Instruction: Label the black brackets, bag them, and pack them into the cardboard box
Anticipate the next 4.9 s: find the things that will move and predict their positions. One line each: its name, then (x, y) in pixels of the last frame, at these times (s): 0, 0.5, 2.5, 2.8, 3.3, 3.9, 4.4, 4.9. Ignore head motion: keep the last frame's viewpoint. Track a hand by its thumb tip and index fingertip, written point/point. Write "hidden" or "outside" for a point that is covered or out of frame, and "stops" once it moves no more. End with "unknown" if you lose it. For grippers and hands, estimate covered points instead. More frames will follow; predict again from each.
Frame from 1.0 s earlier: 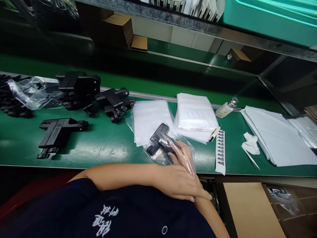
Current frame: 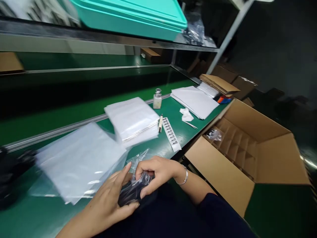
black plastic bracket: (133, 189) (240, 136) hidden (207, 144) stops
clear plastic bag: (136, 178) (238, 138) hidden (206, 145) stops
black plastic bracket: hidden hidden (68, 192) (101, 176) (109, 171) (99, 183) (84, 182) (86, 177)
left hand: (132, 195)/(129, 161) (133, 170)/(137, 162) (76, 193)/(86, 172) (91, 169)/(98, 161) (100, 171)/(101, 153) (82, 182)/(96, 166) (64, 194)/(69, 175) (56, 184)/(71, 169)
right hand: (135, 202)/(137, 183) (243, 134)/(244, 137) (100, 190)/(87, 167) (130, 165)/(123, 155) (143, 156)/(135, 151) (137, 168)/(129, 164) (125, 157)/(122, 155) (120, 158)/(123, 157)

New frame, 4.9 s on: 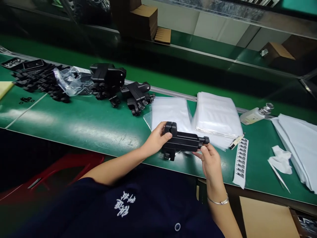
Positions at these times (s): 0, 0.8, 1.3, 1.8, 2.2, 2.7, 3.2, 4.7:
black plastic bracket: (181, 141) (179, 139) (173, 127) (196, 156) (201, 156) (191, 151) (173, 150) (181, 142)
strip of barcode labels: (241, 162) (241, 162) (241, 162) (241, 162) (241, 162) (241, 162) (241, 162) (231, 160)
left hand: (173, 132)/(172, 125) (173, 131)/(171, 124) (160, 112)/(166, 119) (198, 151)/(199, 130) (194, 164)/(203, 136) (178, 138)/(184, 143) (177, 130)/(185, 137) (233, 176)/(230, 172)
right hand: (200, 146)/(197, 145) (196, 144)/(194, 142) (180, 165)/(176, 153) (209, 150)/(196, 146) (219, 163)/(212, 149) (213, 156)/(204, 150) (173, 161)/(183, 153) (235, 182)/(236, 178)

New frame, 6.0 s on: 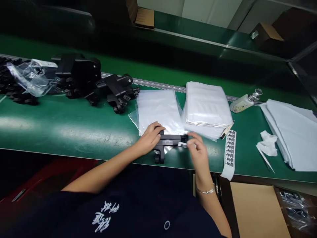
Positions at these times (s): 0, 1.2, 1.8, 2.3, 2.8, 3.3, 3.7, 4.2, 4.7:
small barcode label: (183, 144) (167, 143) (171, 142) (167, 143) stops
left hand: (158, 133)/(165, 129) (160, 136)/(166, 131) (159, 149)/(165, 144) (159, 149)/(165, 143) (159, 149)/(164, 143) (159, 149)/(164, 143) (157, 152)/(166, 147) (164, 153)/(171, 145) (160, 143)/(169, 139)
right hand: (190, 142)/(189, 147) (170, 138)/(172, 144) (172, 137)/(173, 143) (171, 138)/(172, 144) (171, 138)/(172, 144) (170, 138)/(171, 144) (178, 146)/(177, 133) (178, 146)/(177, 133) (226, 131)/(226, 128)

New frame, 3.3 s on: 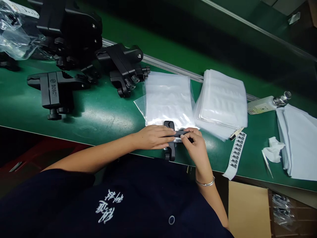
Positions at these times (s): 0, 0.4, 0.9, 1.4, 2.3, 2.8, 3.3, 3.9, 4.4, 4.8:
black plastic bracket: (174, 138) (177, 138) (178, 139) (182, 140) (180, 138) (180, 138) (180, 138) (182, 138) stops
tweezers with cream and black grip: (236, 134) (236, 134) (236, 134) (240, 133) (222, 162) (210, 168) (209, 167) (211, 158) (256, 158) (251, 129)
left hand: (169, 145)/(175, 140) (166, 148)/(175, 143) (173, 149)/(181, 142) (171, 140)/(181, 137) (176, 138)/(182, 134) (176, 139)/(182, 135) (176, 139)/(182, 134) (183, 143)/(182, 138) (182, 140)/(182, 140) (180, 138)/(182, 140)
right hand: (181, 135)/(182, 142) (189, 145)/(189, 130) (188, 144)/(188, 130) (240, 134)/(239, 131) (223, 161)/(213, 152) (201, 159)/(197, 161) (200, 158)/(197, 161) (203, 152)/(200, 153) (246, 147)/(246, 146) (243, 136)/(243, 131)

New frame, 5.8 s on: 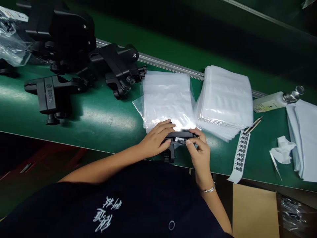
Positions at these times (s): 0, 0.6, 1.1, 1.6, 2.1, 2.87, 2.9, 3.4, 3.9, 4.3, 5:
left hand: (169, 139)/(175, 133) (169, 139)/(176, 133) (168, 142)/(176, 137) (167, 143)/(173, 140) stops

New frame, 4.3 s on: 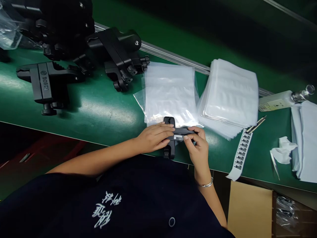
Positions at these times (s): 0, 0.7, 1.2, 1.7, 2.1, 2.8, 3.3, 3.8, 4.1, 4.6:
black plastic bracket: (175, 134) (175, 134) (175, 134) (175, 134) (175, 134) (178, 135) (181, 135) (183, 136) (185, 142) (220, 147)
small barcode label: (178, 138) (178, 138) (179, 137) (178, 137) (178, 137) (180, 137) (182, 138) (185, 138) (187, 150) hidden
clear plastic bag: hidden hidden hidden hidden hidden (170, 94) (170, 94) (170, 94) (171, 98) (171, 114)
left hand: (168, 139)/(173, 136) (168, 139)/(174, 136) (169, 139)/(173, 136) (169, 139)/(174, 136) (169, 139)/(174, 136) (169, 141)/(176, 138) (180, 141)/(185, 138) (181, 145)/(187, 140) (163, 113)/(166, 106) (184, 163)/(192, 147)
right hand: (186, 136)/(184, 141) (186, 136)/(184, 141) (186, 136)/(184, 141) (186, 136)/(184, 141) (186, 136)/(183, 141) (197, 139)/(196, 130) (192, 139)/(192, 128) (188, 142)/(190, 128) (196, 153)/(196, 148) (233, 159)/(231, 143)

